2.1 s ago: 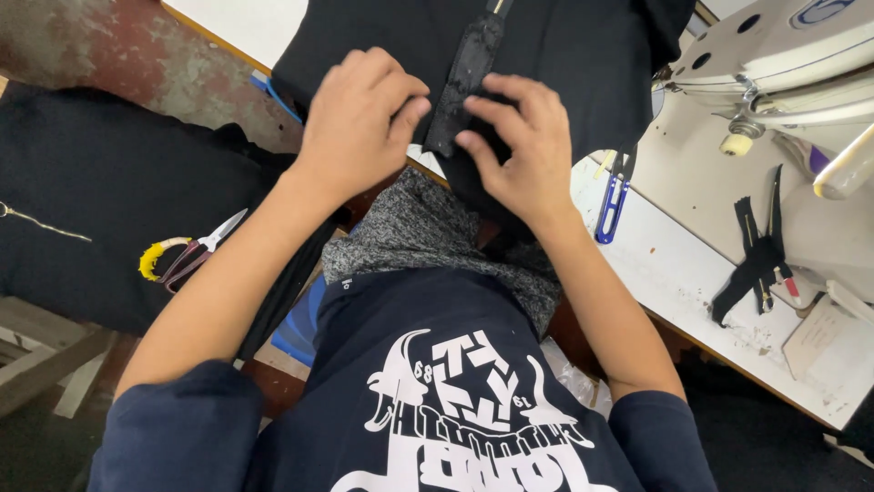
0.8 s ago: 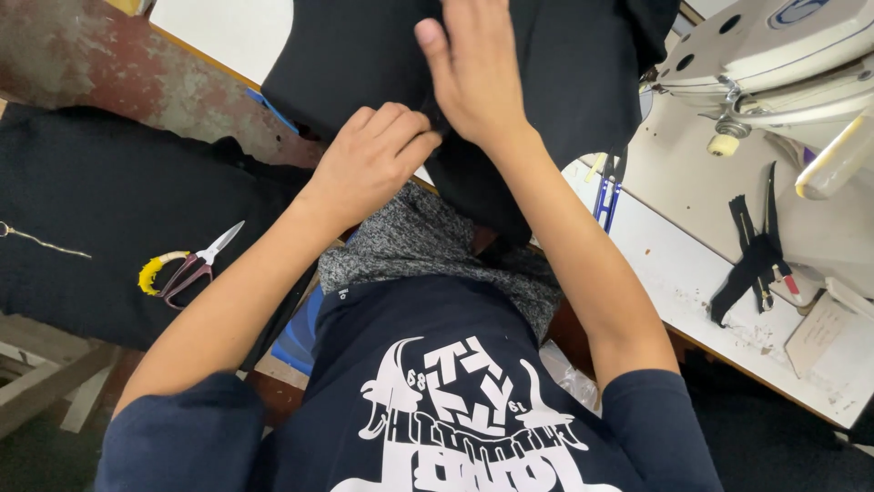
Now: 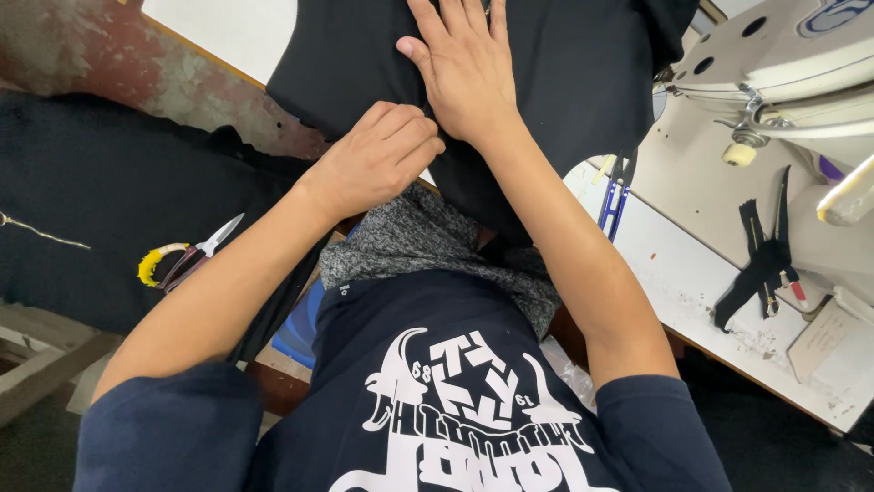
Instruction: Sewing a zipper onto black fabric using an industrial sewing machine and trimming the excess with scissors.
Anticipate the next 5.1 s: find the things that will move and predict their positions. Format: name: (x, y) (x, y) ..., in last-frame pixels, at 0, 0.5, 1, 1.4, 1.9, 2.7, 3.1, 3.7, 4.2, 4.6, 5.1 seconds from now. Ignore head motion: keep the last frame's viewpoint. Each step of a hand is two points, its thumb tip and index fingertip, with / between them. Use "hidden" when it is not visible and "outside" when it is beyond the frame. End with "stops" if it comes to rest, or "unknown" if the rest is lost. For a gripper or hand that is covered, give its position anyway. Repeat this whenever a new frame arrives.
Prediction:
black garment with zipper: (492, 66) (493, 72) (494, 74) (488, 71) (488, 71) (488, 71) (488, 71) outside (494, 10) stops
scissors with maroon and yellow handles: (190, 256) (190, 256) (190, 256) (190, 256) (190, 256) (190, 256) (190, 256) (183, 261) (272, 243) (357, 247) (358, 237)
blue thread snips: (615, 200) (615, 200) (615, 200) (615, 200) (615, 200) (612, 189) (644, 219) (650, 223) stops
left hand: (435, 137)/(434, 143) (426, 134)/(434, 143) (412, 151)/(430, 140) (409, 150)/(413, 138) (413, 75)/(435, 39) (446, 75)/outside (206, 233)/(177, 200) (197, 284)/(177, 271) (340, 263)/(325, 241) (382, 278)/(371, 268) (383, 274)/(372, 263)
right hand: (403, 34)/outside (397, 38)/outside (418, 28)/(423, 25) (460, 119)/(481, 51) (452, 155)/(442, 135) (594, 171)/(617, 142) (617, 204)/(632, 192) (461, 147)/(451, 143) (441, 125)/(451, 110) (440, 137)/(435, 115) (441, 138)/(446, 96)

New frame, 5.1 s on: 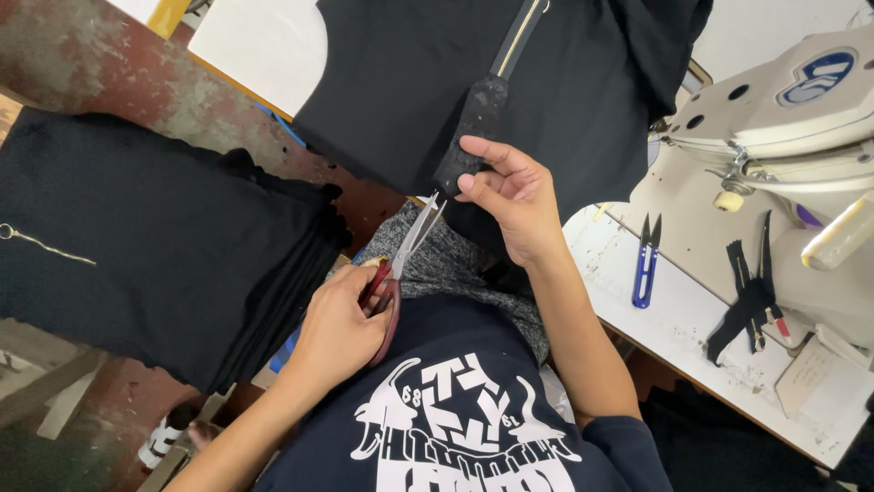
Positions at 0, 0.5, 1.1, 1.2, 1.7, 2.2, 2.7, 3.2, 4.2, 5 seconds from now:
scissors with maroon and yellow handles: (393, 271) (392, 263) (410, 233) (410, 233) (414, 224) (412, 228) (416, 220) stops
left hand: (394, 302)/(383, 291) (394, 298)/(380, 277) (406, 270)/(397, 244) (404, 269)/(397, 245) (407, 262)/(406, 244) (402, 264)/(405, 249) (411, 256)/(410, 240) (412, 254)/(411, 241) (412, 260)/(410, 245) (408, 250)/(407, 233)
right hand: (459, 179)/(464, 141) (462, 184)/(474, 137) (452, 186)/(467, 139) (451, 185)/(467, 136) (444, 191)/(464, 131) (463, 165)/(478, 112) (447, 179)/(470, 112) (441, 191)/(482, 106) (450, 173)/(468, 124) (452, 173)/(494, 104)

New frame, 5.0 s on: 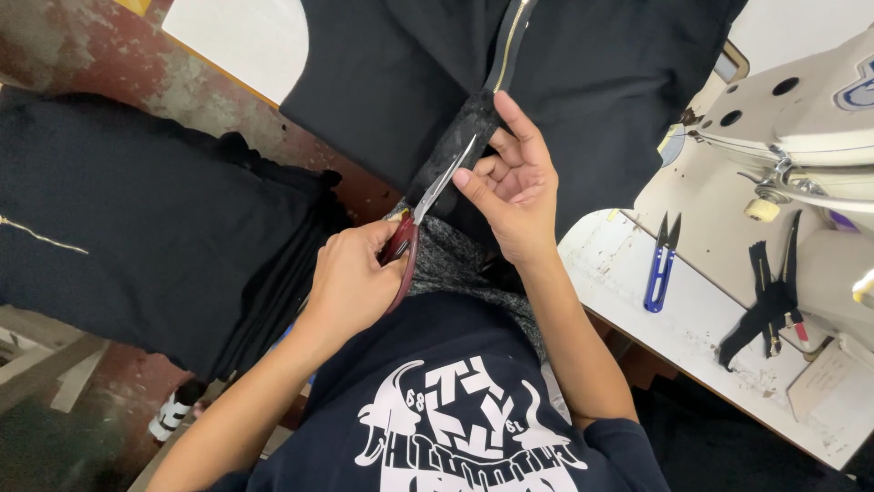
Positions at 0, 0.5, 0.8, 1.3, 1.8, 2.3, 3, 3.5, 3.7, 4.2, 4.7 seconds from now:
black garment with zipper: (505, 68) (508, 71) (510, 73) (512, 74) (510, 69) (512, 71) (522, 70) (524, 21) outside outside outside
scissors with maroon and yellow handles: (414, 221) (423, 209) (421, 209) (419, 204) (290, 245) (233, 276) stops
blue thread snips: (661, 264) (661, 264) (661, 264) (661, 264) (661, 264) (661, 264) (661, 264) (661, 264) (661, 264) (661, 264) (676, 279)
left hand: (407, 254)/(406, 234) (408, 246)/(400, 255) (403, 243)/(388, 257) (399, 245)/(389, 258) (297, 270)/(284, 240) (353, 228)/(343, 219) (469, 161)/(473, 165) (451, 177)/(450, 156) (442, 160)/(449, 127) (443, 160)/(451, 128) (671, 263)/(674, 262)
right hand: (455, 173)/(503, 97) (455, 179)/(517, 96) (456, 180)/(515, 96) (454, 179)/(513, 95) (466, 184)/(499, 113) (480, 174)/(512, 115) (480, 129)/(473, 99) (475, 130)/(473, 105) (479, 133)/(473, 107) (473, 130)/(465, 106) (469, 118)/(442, 89)

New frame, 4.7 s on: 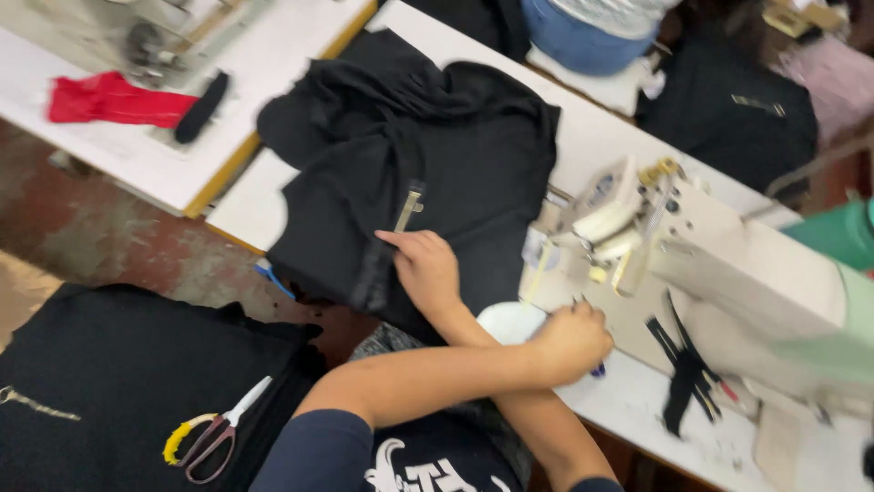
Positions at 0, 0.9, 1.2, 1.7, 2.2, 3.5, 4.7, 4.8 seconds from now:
black garment with zipper: (417, 178) (434, 197) (456, 204) (455, 200) (465, 200) (469, 206) stops
blue thread snips: (594, 355) (635, 372) (454, 260) (473, 248) (491, 236) (520, 278) (510, 278) (505, 275)
left hand: (587, 343)/(590, 343) (622, 385)/(617, 346) (469, 261)/(477, 266) (496, 252)/(491, 253) (510, 247)/(492, 228) (535, 278)/(524, 262) (524, 286)/(512, 266) (520, 286)/(507, 265)
right hand: (403, 251)/(381, 235) (450, 256)/(443, 238) (520, 260)/(519, 247) (525, 253)/(525, 241) (534, 252)/(537, 238) stops

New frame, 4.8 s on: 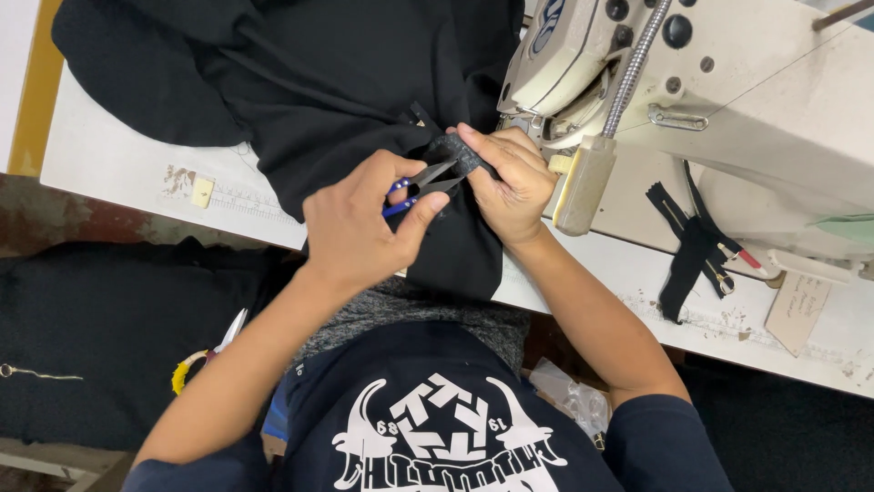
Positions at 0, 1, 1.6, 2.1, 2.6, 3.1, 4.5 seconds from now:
black garment with zipper: (341, 96) (337, 97) (336, 102) (336, 102) (280, 145) (317, 113) (291, 103)
blue thread snips: (417, 189) (411, 189) (403, 192) (339, 157) (149, 182) hidden (251, 154)
left hand: (443, 197)/(422, 170) (438, 190)/(425, 172) (437, 185)/(425, 168) (371, 166)/(352, 126) (139, 209)/(151, 173) unknown
right hand: (456, 141)/(462, 126) (449, 152)/(452, 139) (448, 151)/(448, 139) (443, 156)/(443, 142) (425, 273)/(414, 191) (371, 95)/(395, 42) (325, 107)/(319, 52)

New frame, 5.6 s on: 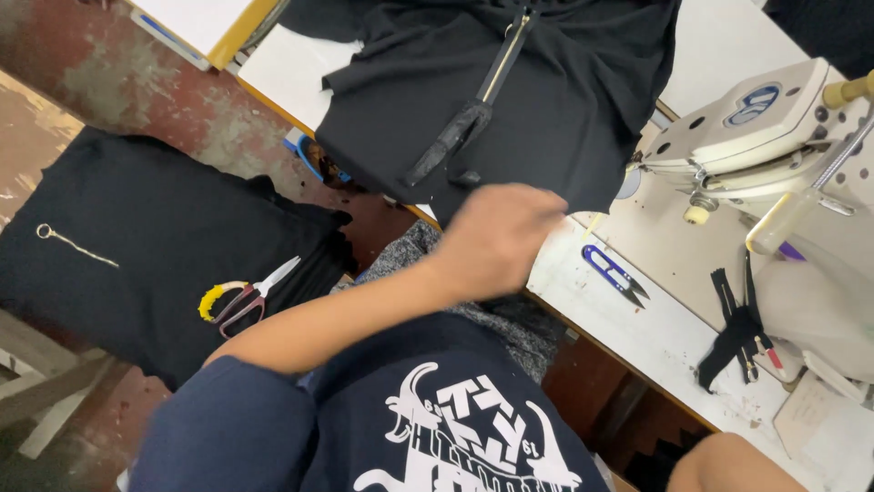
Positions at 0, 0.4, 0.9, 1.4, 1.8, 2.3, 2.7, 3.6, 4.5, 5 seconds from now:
black garment with zipper: (498, 82) (497, 93) (497, 83) (491, 75) (483, 100) (485, 107) (481, 107) (485, 115) stops
scissors with maroon and yellow handles: (249, 297) (249, 297) (249, 297) (249, 297) (249, 297) (249, 297) (249, 297) (247, 293) (334, 132) (406, 76)
left hand: (542, 231)/(564, 219) (414, 192)/(415, 184) (378, 100)/(341, 82) (357, 88)/(338, 66) (378, 131)/(382, 114) (439, 167)/(413, 143) unknown
right hand: (744, 358)/(741, 361) (506, 187)/(493, 181) (516, 166)/(522, 149) (522, 144)/(514, 132) (480, 173)/(484, 148) (449, 196)/(461, 196) (583, 72)/(586, 52) (438, 248)/(450, 212) (507, 144)/(516, 109) (501, 149)/(522, 121)

